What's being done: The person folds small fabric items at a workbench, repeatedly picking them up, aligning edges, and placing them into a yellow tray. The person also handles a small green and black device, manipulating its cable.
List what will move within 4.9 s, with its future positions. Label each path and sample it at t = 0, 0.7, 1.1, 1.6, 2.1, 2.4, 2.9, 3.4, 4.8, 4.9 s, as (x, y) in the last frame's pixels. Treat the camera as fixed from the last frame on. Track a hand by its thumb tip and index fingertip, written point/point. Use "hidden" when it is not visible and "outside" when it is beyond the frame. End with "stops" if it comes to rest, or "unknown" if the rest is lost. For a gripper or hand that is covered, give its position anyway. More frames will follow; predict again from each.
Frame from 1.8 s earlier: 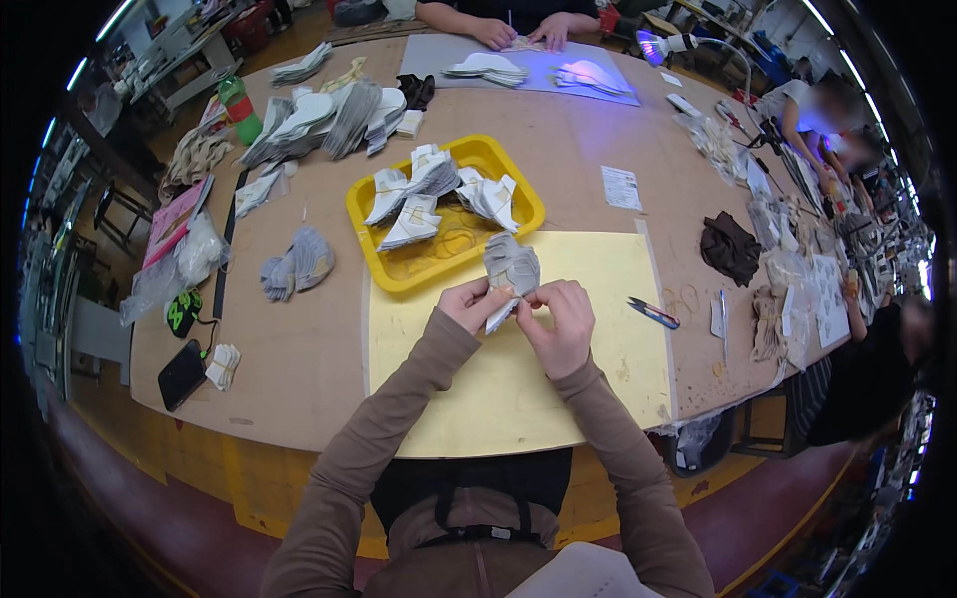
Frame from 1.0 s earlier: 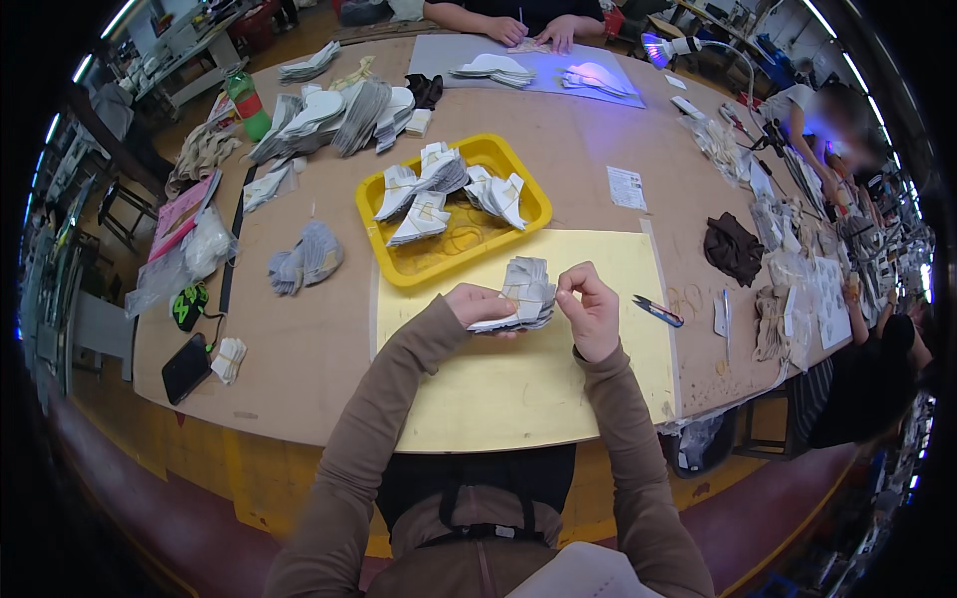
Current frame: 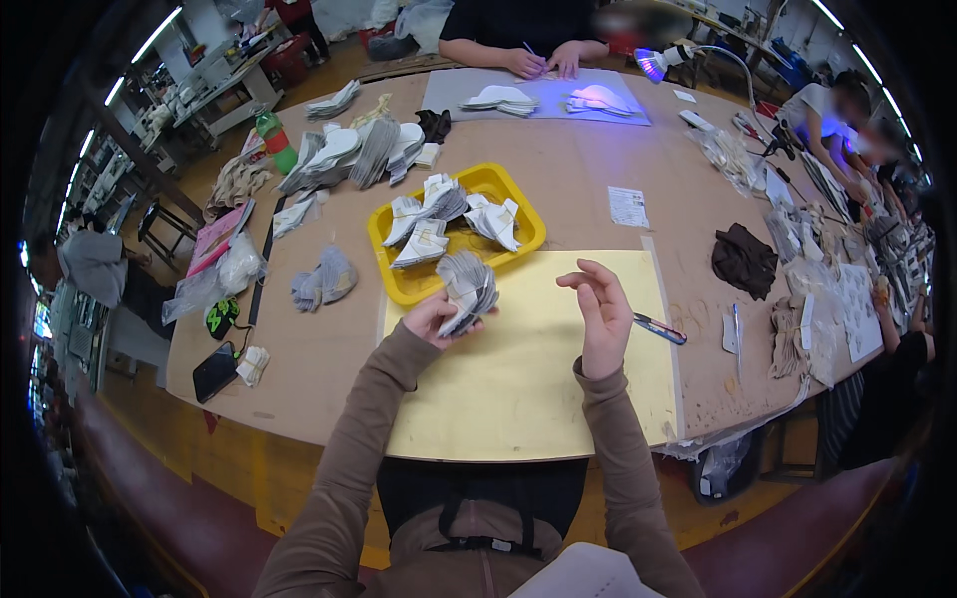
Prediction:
bundle of grey-white fabric pieces: (467, 290) (426, 242) (445, 238) (390, 256) (155, 288) (153, 327) (165, 362) stops
yellow plastic tray: (456, 232) (457, 232) (473, 227) (420, 243) (190, 259) (177, 307) (183, 335) stops
short black cable with green plugs: (248, 332) (248, 332) (248, 332) (248, 332) (248, 332) (248, 332) (248, 332) (248, 332) (261, 328) (266, 324)
left hand: (453, 305)/(478, 286) (413, 276)/(397, 264) (431, 278)/(423, 262) (392, 301)/(391, 292) (182, 318)/(183, 310) (172, 346)/(176, 346) (194, 376)/(169, 379) (255, 370)/(242, 353) (249, 321)/(233, 305) (254, 321)/(234, 300)
right hand: (580, 289)/(577, 265) (562, 294)/(557, 286) (559, 290)/(553, 284) (546, 299)/(541, 294) (540, 309)/(535, 306) (540, 306)/(535, 305) (550, 306)/(545, 305) stops

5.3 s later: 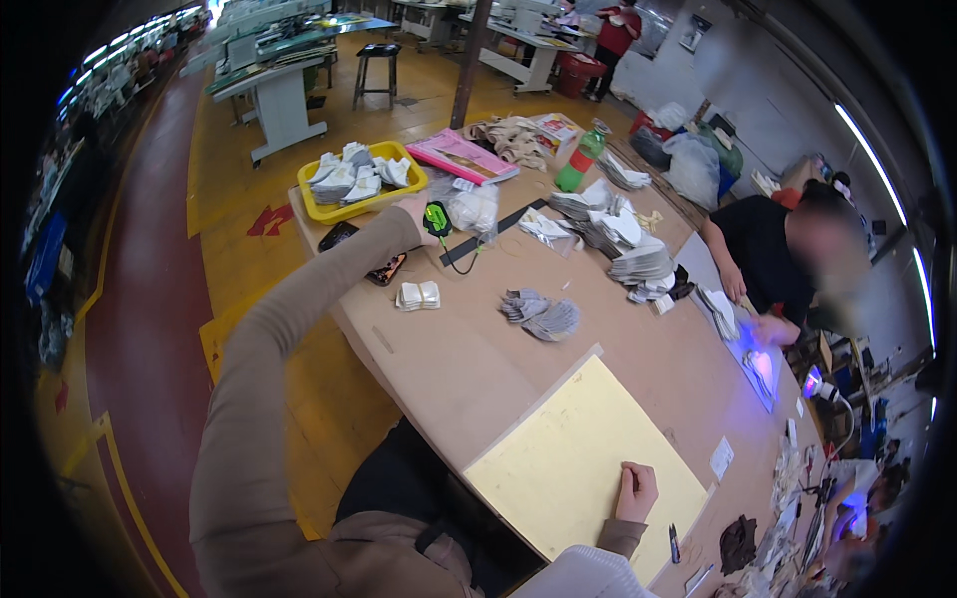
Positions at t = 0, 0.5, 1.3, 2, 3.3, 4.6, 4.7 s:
green and black power bank: (435, 218) (621, 407) (633, 393) (637, 452) (623, 448) (635, 450) (638, 450)
short black cable with green plugs: (461, 271) (621, 468) (662, 544) (661, 466) (695, 465) stops
left hand: (438, 245)/(425, 207) (599, 427)/(617, 378) (621, 415)/(620, 368) (612, 469)/(636, 439) (583, 460)/(602, 420) (603, 461)/(618, 432) (607, 460)/(621, 428)
right hand: (629, 473)/(627, 469) (600, 473)/(619, 458) (667, 540)/(666, 515) (661, 450)/(667, 440) (658, 458)/(657, 449) stops

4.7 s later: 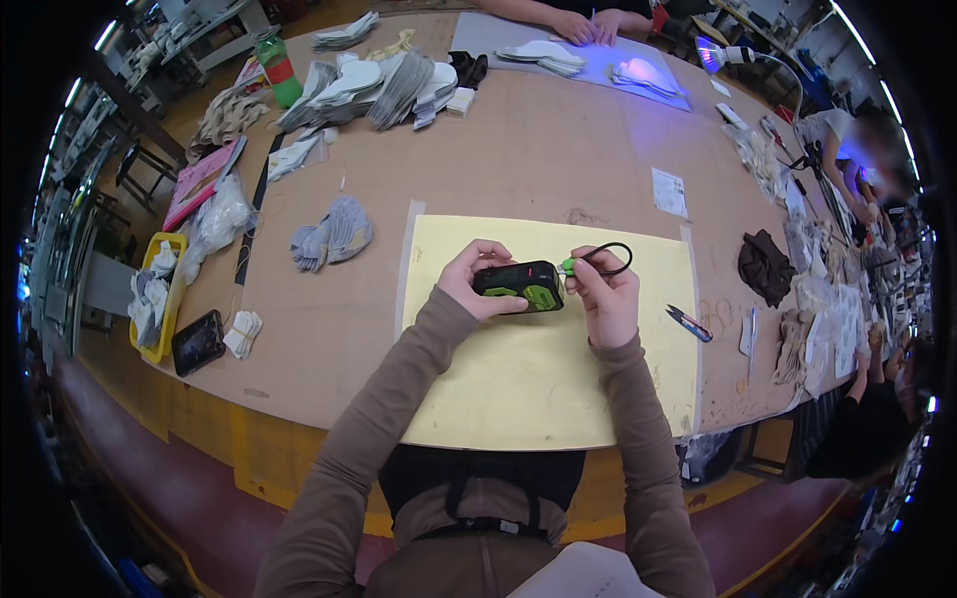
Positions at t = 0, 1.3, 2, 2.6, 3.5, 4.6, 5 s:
green and black power bank: (519, 287) (475, 251) (465, 297) (511, 286) (493, 320) (518, 312) (508, 305)
short black cable with green plugs: (622, 247) (619, 246) (615, 247) (616, 259) (602, 281) (655, 275) (635, 301)
left hand: (522, 303)/(510, 257) (481, 255)/(502, 268) (464, 280)/(476, 330) (501, 272)/(519, 272) (483, 291)/(518, 302) (519, 337)/(525, 296) (513, 328)/(519, 288)
right hand: (579, 263)/(573, 253) (575, 263)/(568, 253) (570, 264)/(562, 254) (581, 261)/(576, 252) (564, 290)/(552, 274) (607, 277)/(595, 270) (576, 301)/(581, 284)

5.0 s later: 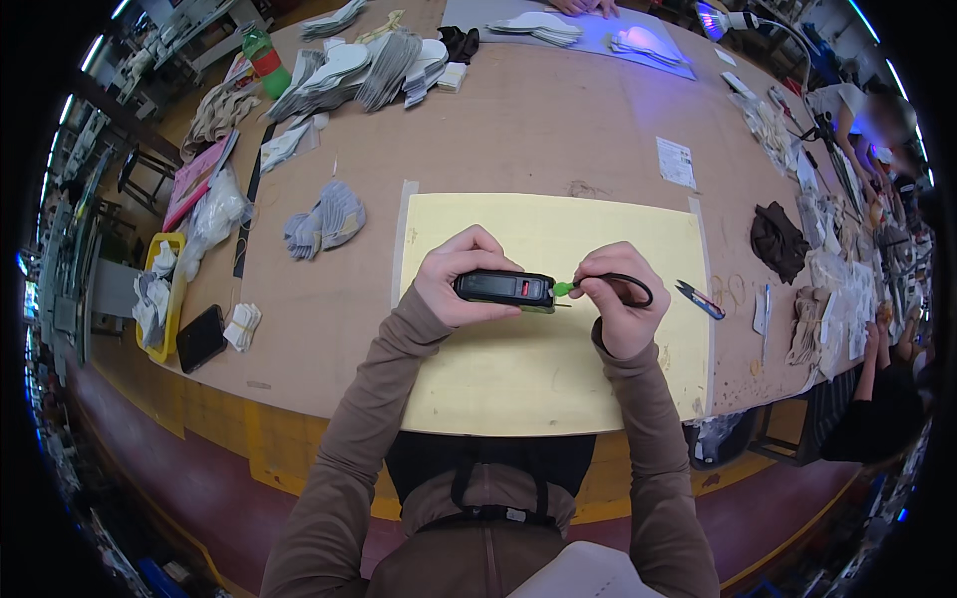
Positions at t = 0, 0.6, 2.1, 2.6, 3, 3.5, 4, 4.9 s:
green and black power bank: (505, 290) (502, 252) (496, 258) (510, 261) (510, 261) (503, 270) (511, 270) (505, 265)
short black cable with green plugs: (640, 284) (667, 258) (624, 269) (640, 265) (646, 276) (636, 344) (656, 330) (647, 321)
left hand: (512, 314)/(516, 273) (485, 237)/(500, 224) (469, 232)/(509, 252) (483, 234)/(527, 248) (487, 239)/(524, 245) (487, 272)/(516, 250) (520, 301)/(510, 249) (504, 274)/(514, 247)
right hand: (576, 285)/(581, 267) (596, 262)/(602, 244) (558, 285)/(550, 267) (564, 272)/(567, 261) (563, 281)/(564, 278) (567, 298)/(568, 299) (580, 286)/(587, 285) (575, 291)/(584, 290)

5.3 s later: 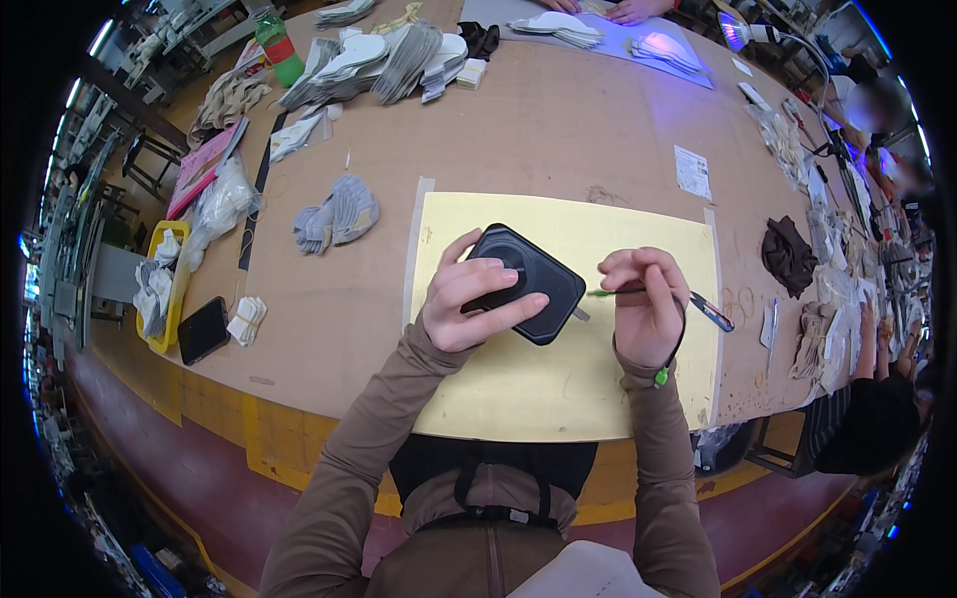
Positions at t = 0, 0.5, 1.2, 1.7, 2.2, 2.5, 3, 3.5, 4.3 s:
green and black power bank: (526, 284) (524, 283) (509, 300) (534, 265) (482, 229) (457, 253) (342, 307) (401, 567) hidden
short black cable with green plugs: (680, 311) (616, 311) (580, 366) (589, 303) (641, 302) (632, 281) (610, 354) (931, 350) hidden
left hand: (520, 300)/(539, 307) (508, 278)/(496, 262) (464, 271)/(482, 271) (558, 318)/(529, 215) (526, 271)/(448, 192) (477, 243)/(441, 231) (364, 252)/(381, 357) unknown
right hand: (654, 272)/(631, 248) (548, 313)/(538, 261) (528, 326)/(544, 287) (560, 282)/(526, 296) (653, 274)/(576, 276) (663, 265)/(590, 261) (548, 319)/(545, 310) (846, 327)/(874, 289) unknown

